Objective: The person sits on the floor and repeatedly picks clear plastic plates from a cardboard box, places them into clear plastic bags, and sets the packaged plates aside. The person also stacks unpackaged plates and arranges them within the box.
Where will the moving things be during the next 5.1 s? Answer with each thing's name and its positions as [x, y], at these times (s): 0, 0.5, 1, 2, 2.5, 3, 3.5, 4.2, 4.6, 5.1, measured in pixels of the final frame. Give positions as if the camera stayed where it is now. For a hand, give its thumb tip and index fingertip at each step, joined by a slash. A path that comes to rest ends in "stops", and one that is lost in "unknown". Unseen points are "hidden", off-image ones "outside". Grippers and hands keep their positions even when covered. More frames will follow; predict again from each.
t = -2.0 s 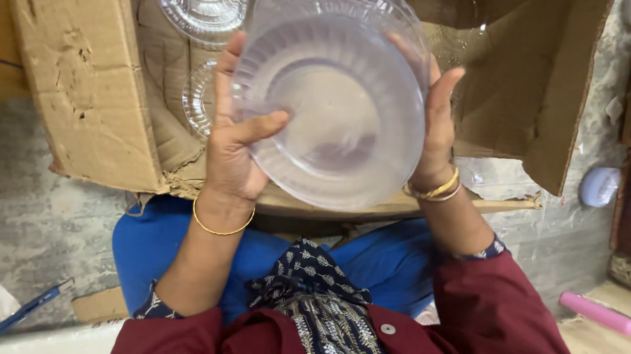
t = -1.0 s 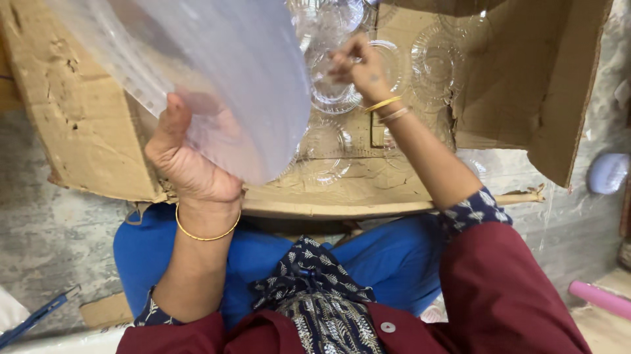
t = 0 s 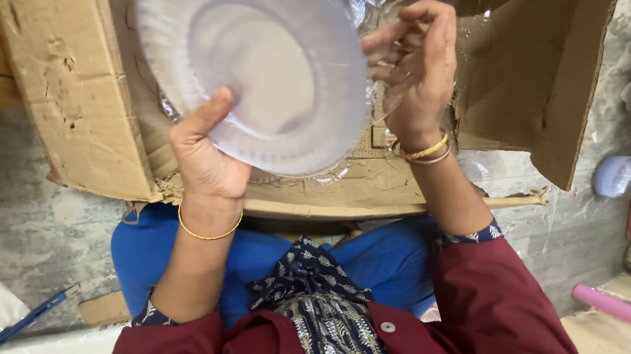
stack of clear plastic plates: [251, 74] [140, 112] [177, 100] [199, 74] [218, 61] [261, 72] [183, 97] [123, 113] [110, 94] [209, 63]
clear ribbed plastic plate: hidden hidden [311, 64] [374, 22] [368, 40] [369, 42] hidden hidden hidden hidden
clear ribbed plastic plate: hidden hidden hidden hidden hidden hidden hidden [279, 49] [342, 38] [307, 59]
left hand: [219, 96]/[220, 65] [172, 116]/[184, 91] [155, 113]/[172, 81] [151, 93]/[173, 66] [177, 83]/[194, 51] [212, 91]/[225, 54] [181, 134]/[188, 86] [144, 131]/[152, 93] [133, 113]/[144, 75] [156, 94]/[166, 56]
right hand: [441, 22]/[406, 21] [307, 72]/[302, 52] [332, 73]/[329, 66] [374, 54]/[390, 65] [354, 85]/[372, 95] [381, 155]/[418, 91] [298, 105]/[290, 63] [315, 13]/[303, 14] [441, 13]/[394, 5] [350, 77]/[325, 31]

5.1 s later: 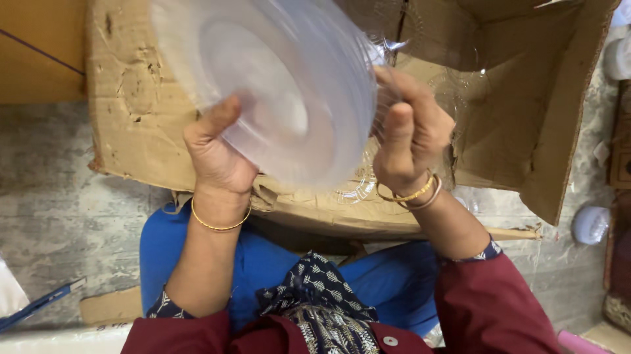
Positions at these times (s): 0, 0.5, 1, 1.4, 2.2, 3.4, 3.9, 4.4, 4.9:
stack of clear plastic plates: [271, 84] [251, 104] [103, 170] [105, 109] [141, 103] hidden hidden hidden [172, 319]
clear ribbed plastic plate: hidden hidden hidden hidden [447, 62] [551, 286] outside hidden hidden
left hand: [227, 102]/[234, 73] [210, 106]/[213, 61] [144, 130]/[146, 71] [87, 143]/[94, 75] [72, 148]/[96, 67] unknown
right hand: [406, 105]/[384, 70] [372, 72]/[323, 32] [266, 40]/[283, 1] [328, 77]/[341, 35] [492, 72]/[489, 61] outside/[611, 306] outside outside [211, 315]/[209, 259]

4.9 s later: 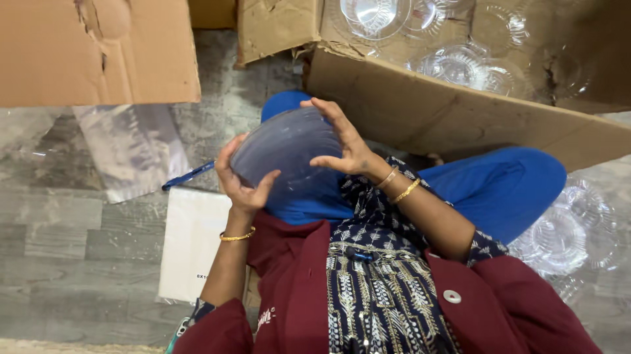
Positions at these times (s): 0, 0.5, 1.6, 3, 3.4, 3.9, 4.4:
stack of clear plastic plates: [286, 152] [278, 147] [290, 172] [298, 166] [318, 199] [319, 191] [309, 183]
left hand: [280, 170]/[231, 139] [264, 159]/[234, 132] [265, 176]/[243, 154] [266, 182]/[263, 151] [294, 232]/[281, 162] [299, 197]/[286, 176] [298, 198]/[278, 171]
right hand: [311, 164]/[315, 101] [308, 144]/[312, 107] [372, 164]/[372, 162] [322, 177]/[344, 152] [331, 205]/[361, 156] [332, 189]/[347, 161] [326, 194]/[337, 161]

